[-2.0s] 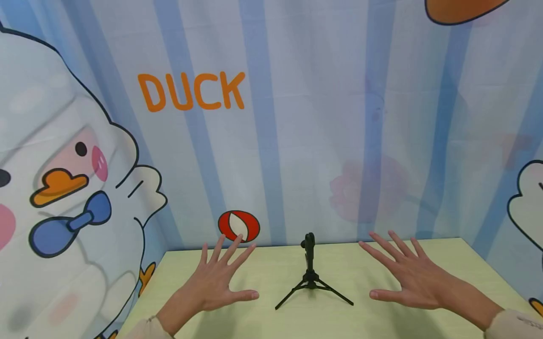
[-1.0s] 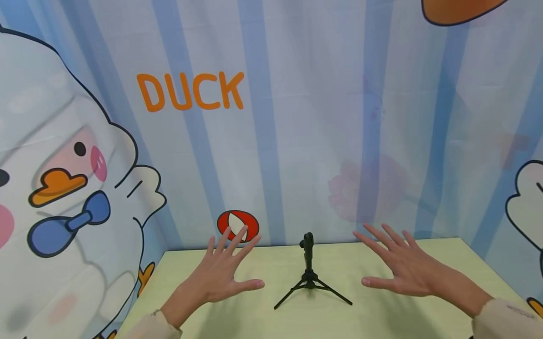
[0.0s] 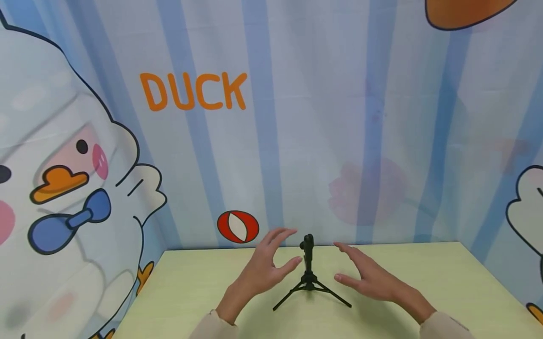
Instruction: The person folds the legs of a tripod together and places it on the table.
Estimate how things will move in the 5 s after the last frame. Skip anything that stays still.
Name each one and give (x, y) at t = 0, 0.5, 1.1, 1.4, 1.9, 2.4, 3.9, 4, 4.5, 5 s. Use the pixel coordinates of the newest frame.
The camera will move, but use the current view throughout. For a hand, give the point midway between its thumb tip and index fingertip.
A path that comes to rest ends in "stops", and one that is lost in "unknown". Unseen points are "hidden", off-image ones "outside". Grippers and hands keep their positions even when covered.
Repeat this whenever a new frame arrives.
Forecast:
left hand: (297, 239) (310, 237) (310, 237) (311, 237) (311, 240) stops
right hand: (328, 251) (319, 268) (317, 277) (318, 279) (321, 283) (321, 283) (319, 276) stops

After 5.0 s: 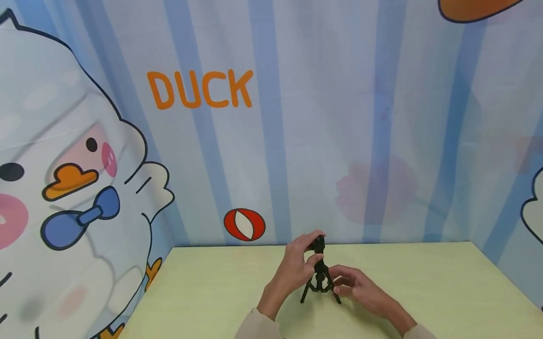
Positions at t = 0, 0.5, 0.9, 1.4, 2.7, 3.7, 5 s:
right hand: (322, 273) (323, 277) (323, 276) (322, 278) (314, 281) stops

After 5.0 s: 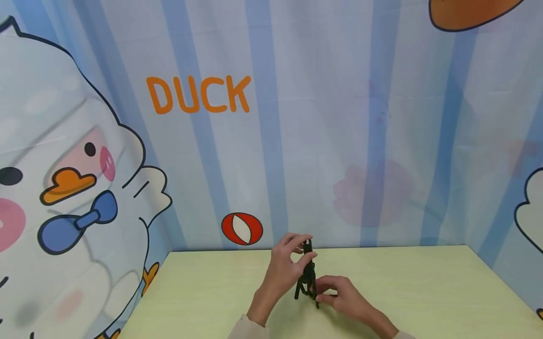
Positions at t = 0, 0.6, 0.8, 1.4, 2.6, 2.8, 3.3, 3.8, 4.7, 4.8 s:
right hand: (309, 284) (315, 272) (312, 275) (311, 283) (309, 285) (312, 282) (313, 274) (312, 279) (311, 284) (310, 284)

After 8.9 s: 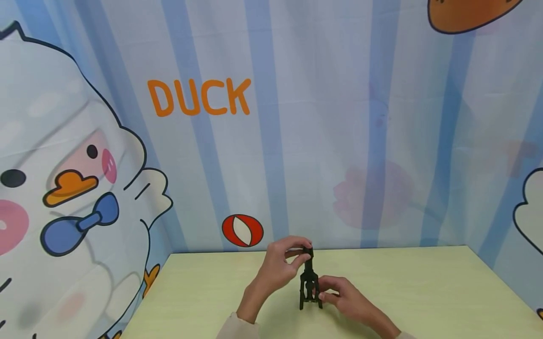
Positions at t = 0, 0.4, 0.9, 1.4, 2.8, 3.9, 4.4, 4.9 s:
black mini tripod: (309, 276) (309, 276) (310, 276) (309, 275) (309, 272) (305, 277) (306, 287) (308, 292)
left hand: (308, 246) (309, 247) (311, 247) (312, 244) (307, 248) (276, 272) (279, 281) (280, 285)
right hand: (311, 283) (312, 283) (313, 279) (313, 280) (307, 281) (325, 267) (327, 276) (328, 281)

